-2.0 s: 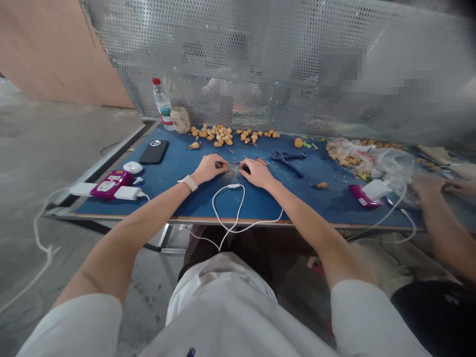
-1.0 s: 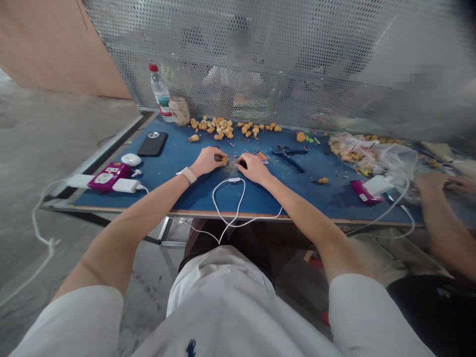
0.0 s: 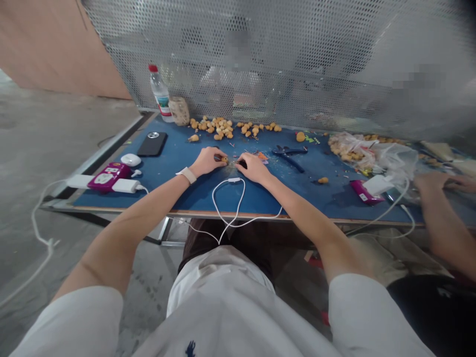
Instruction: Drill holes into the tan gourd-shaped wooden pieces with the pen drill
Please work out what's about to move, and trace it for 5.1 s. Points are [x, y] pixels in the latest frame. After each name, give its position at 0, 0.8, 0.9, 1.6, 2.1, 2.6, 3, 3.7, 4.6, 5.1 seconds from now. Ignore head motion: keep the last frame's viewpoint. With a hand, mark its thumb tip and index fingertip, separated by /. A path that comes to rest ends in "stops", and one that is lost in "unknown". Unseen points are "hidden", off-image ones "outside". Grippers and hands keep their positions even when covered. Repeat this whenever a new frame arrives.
pen drill: [242, 163] [242, 163] [242, 163] [247, 160] [248, 161] [250, 161] [249, 164] [255, 156] [250, 149] [247, 149]
left hand: [226, 165]/[226, 160] [227, 165]/[226, 160] [227, 165]/[226, 160] [226, 163]/[225, 159] [227, 164]/[227, 160] [235, 182]/[228, 182] [232, 171]/[232, 168] [220, 161]/[222, 158] [237, 187]/[229, 184] [236, 183]/[233, 184]
right hand: [235, 165]/[236, 165] [235, 165]/[236, 165] [235, 165]/[236, 165] [241, 164]/[242, 163] [241, 168]/[241, 165] [242, 167]/[242, 165] [241, 169]/[239, 167] [250, 160]/[248, 159] [251, 150]/[249, 146] [245, 151]/[245, 148]

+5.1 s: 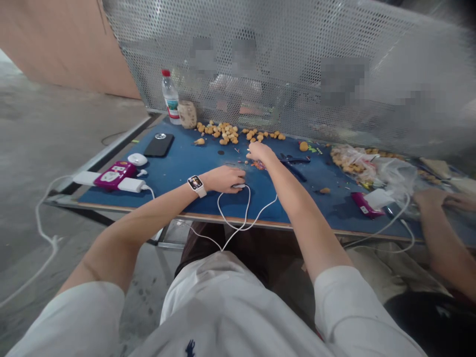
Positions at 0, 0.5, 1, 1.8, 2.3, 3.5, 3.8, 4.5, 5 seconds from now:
tan gourd-shaped wooden piece: hidden [236, 171] [230, 167] [229, 162] [232, 166] [232, 167] [232, 166] [233, 165] [230, 163]
pen drill: [251, 155] [250, 165] [251, 164] [246, 165] stops
left hand: [239, 188]/[236, 189] [239, 179]/[234, 180] [230, 170]/[231, 171] [231, 162]/[232, 164] [231, 165]/[233, 168] [232, 166]/[231, 171] [234, 165]/[231, 171] stops
right hand: [250, 157]/[249, 153] [250, 170]/[250, 173] [249, 169]/[250, 173] [239, 168]/[239, 170] [236, 168]/[240, 172] [239, 171]/[245, 174] [240, 171]/[242, 175] [238, 170]/[242, 173] [239, 168]/[238, 172]

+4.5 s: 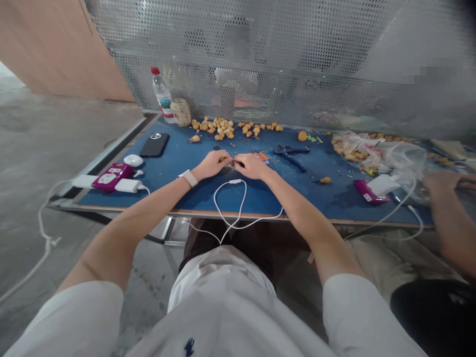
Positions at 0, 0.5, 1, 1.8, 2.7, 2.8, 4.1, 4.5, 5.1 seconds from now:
pen drill: [239, 163] [241, 162] [241, 162] [241, 162] [241, 162] [241, 162] [242, 160] [248, 152] [248, 152]
left hand: [231, 159]/[229, 165] [229, 157]/[228, 163] [230, 158]/[229, 163] [230, 159]/[229, 165] [229, 158]/[229, 164] [229, 158]/[228, 164] [227, 157]/[227, 162] [235, 183]/[228, 179] [236, 184]/[228, 184]
right hand: [235, 165]/[239, 168] [235, 163]/[235, 167] [235, 163]/[237, 167] [234, 164]/[236, 169] [234, 163]/[239, 166] [234, 163]/[238, 167] [235, 166]/[237, 161] [242, 158]/[243, 153] [241, 158]/[242, 155]

